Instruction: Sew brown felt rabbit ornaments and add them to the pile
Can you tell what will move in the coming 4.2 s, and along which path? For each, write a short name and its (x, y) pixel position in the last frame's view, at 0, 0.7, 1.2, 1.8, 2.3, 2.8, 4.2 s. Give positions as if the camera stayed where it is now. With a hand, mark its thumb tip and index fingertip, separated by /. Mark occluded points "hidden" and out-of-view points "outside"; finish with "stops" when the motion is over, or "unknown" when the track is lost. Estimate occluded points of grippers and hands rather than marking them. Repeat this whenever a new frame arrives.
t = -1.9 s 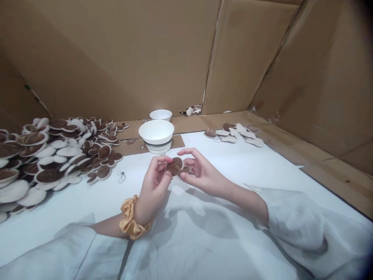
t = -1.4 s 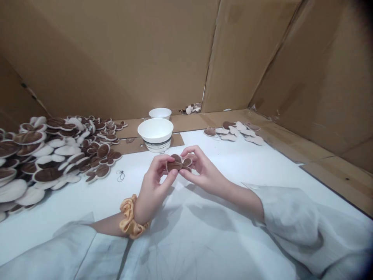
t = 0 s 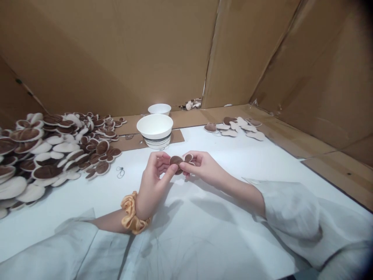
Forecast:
brown felt rabbit ornament with white edging: (180, 163) (180, 172) (182, 162) (181, 164) stops
left hand: (176, 166)/(170, 160) (177, 162)/(169, 158) (178, 165)/(178, 160) (180, 167)/(177, 162) (182, 172)/(179, 169) (179, 170)/(175, 170) (178, 164)/(180, 172)
right hand: (178, 165)/(185, 168) (178, 173)/(181, 175) (181, 163)/(188, 170) (183, 168)/(182, 163) (182, 171)/(183, 169) (182, 169)/(185, 168) (177, 176)/(180, 174)

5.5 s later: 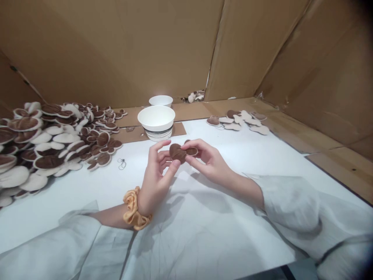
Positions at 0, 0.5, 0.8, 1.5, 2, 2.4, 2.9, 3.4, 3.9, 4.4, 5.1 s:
brown felt rabbit ornament with white edging: (182, 152) (180, 150) (180, 149) (180, 156) (180, 163) (183, 168) (186, 167) (179, 165) (174, 157) (181, 158) (183, 162)
left hand: (179, 162)/(170, 143) (176, 161)/(172, 156) (178, 161)/(170, 149) (180, 166)/(175, 150) (180, 165)/(182, 153) (187, 168)/(186, 159) (187, 167)/(182, 159) (181, 163)/(173, 161) (177, 157)/(164, 157) (182, 163)/(178, 149) (177, 158)/(177, 153)
right hand: (187, 157)/(183, 150) (185, 154)/(190, 160) (186, 152)/(191, 160) (194, 151)/(193, 155) (191, 159)/(186, 164) (189, 160)/(191, 165) (187, 158)/(192, 165) (181, 165)/(181, 169) (186, 163)/(187, 163) (185, 156)/(184, 157) (186, 163)/(181, 154)

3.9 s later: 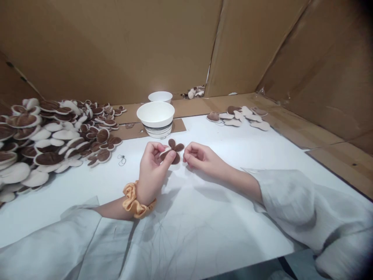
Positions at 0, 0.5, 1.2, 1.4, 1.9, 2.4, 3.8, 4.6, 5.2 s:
brown felt rabbit ornament with white edging: (173, 152) (180, 153) (182, 157) (184, 162) (181, 165) (181, 154) (184, 159) (178, 152) (175, 158)
left hand: (176, 152)/(163, 153) (181, 158)/(177, 144) (176, 153)/(176, 149) (179, 154)/(176, 154) (178, 152)/(172, 149) (176, 154)/(175, 151) (182, 160)/(180, 159) (181, 160)/(171, 152) (176, 155)/(172, 148)
right hand: (185, 158)/(186, 158) (184, 151)/(183, 152) (185, 158)/(180, 149) (183, 160)/(181, 156) (183, 164)/(182, 160) (185, 158)/(182, 149) (186, 160)/(187, 159) (184, 156)/(182, 149) (182, 156)/(181, 158)

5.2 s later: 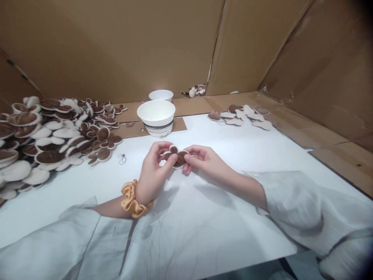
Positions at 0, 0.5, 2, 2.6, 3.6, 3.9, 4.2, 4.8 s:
brown felt rabbit ornament with white edging: (175, 157) (176, 158) (182, 156) (179, 155) (175, 153) (161, 149) (127, 142) (129, 146)
left hand: (176, 154)/(173, 146) (179, 159)/(179, 153) (181, 158)/(181, 153) (176, 154)/(177, 153) (177, 154)/(176, 153) (160, 149)/(160, 150) (124, 144)/(127, 138) (123, 149)/(118, 135)
right hand: (183, 155)/(181, 156) (182, 155)/(185, 162) (186, 158)/(187, 154) (182, 160)/(181, 153) (180, 152)/(183, 156) (166, 148)/(168, 151) (135, 144)/(129, 137) (137, 154)/(136, 140)

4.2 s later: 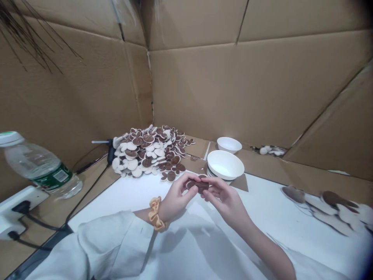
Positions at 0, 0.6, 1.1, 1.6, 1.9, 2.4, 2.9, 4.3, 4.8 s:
brown felt rabbit ornament with white edging: (199, 185) (196, 185) (197, 188) (198, 194) (201, 191) (200, 192) (199, 195) (201, 197) (202, 202)
left hand: (197, 186)/(200, 181) (193, 186)/(191, 172) (193, 186)/(189, 172) (192, 184)/(191, 181) (197, 193)/(196, 184) (196, 192)/(194, 191) (198, 196)/(193, 195) (197, 196)/(193, 202) (199, 200)/(194, 205)
right hand: (204, 191)/(202, 181) (199, 195)/(201, 182) (205, 188)/(205, 193) (200, 199)/(200, 185) (200, 197)/(207, 189) (202, 197)/(202, 194) (199, 196)/(204, 197) (199, 196)/(206, 190) (201, 191)/(202, 203)

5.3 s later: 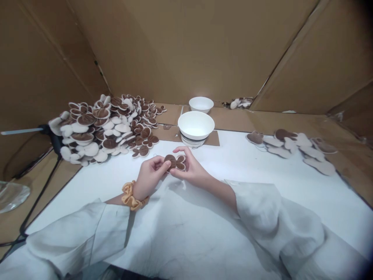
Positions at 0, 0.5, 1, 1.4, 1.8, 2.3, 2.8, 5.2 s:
brown felt rabbit ornament with white edging: (175, 163) (174, 161) (177, 158) (177, 160) (177, 161) (144, 136) (110, 127) hidden
left hand: (173, 162)/(169, 169) (171, 161)/(169, 169) (169, 161)/(167, 152) (171, 163)/(171, 160) (170, 162)/(169, 160) (147, 143)/(141, 141) (115, 130)/(105, 128) (206, 182)/(212, 185)
right hand: (171, 172)/(175, 154) (174, 170)/(172, 155) (177, 165)/(178, 154) (178, 167)/(178, 158) (176, 166)/(179, 159) (179, 159)/(181, 147) (183, 164)/(182, 158) unknown

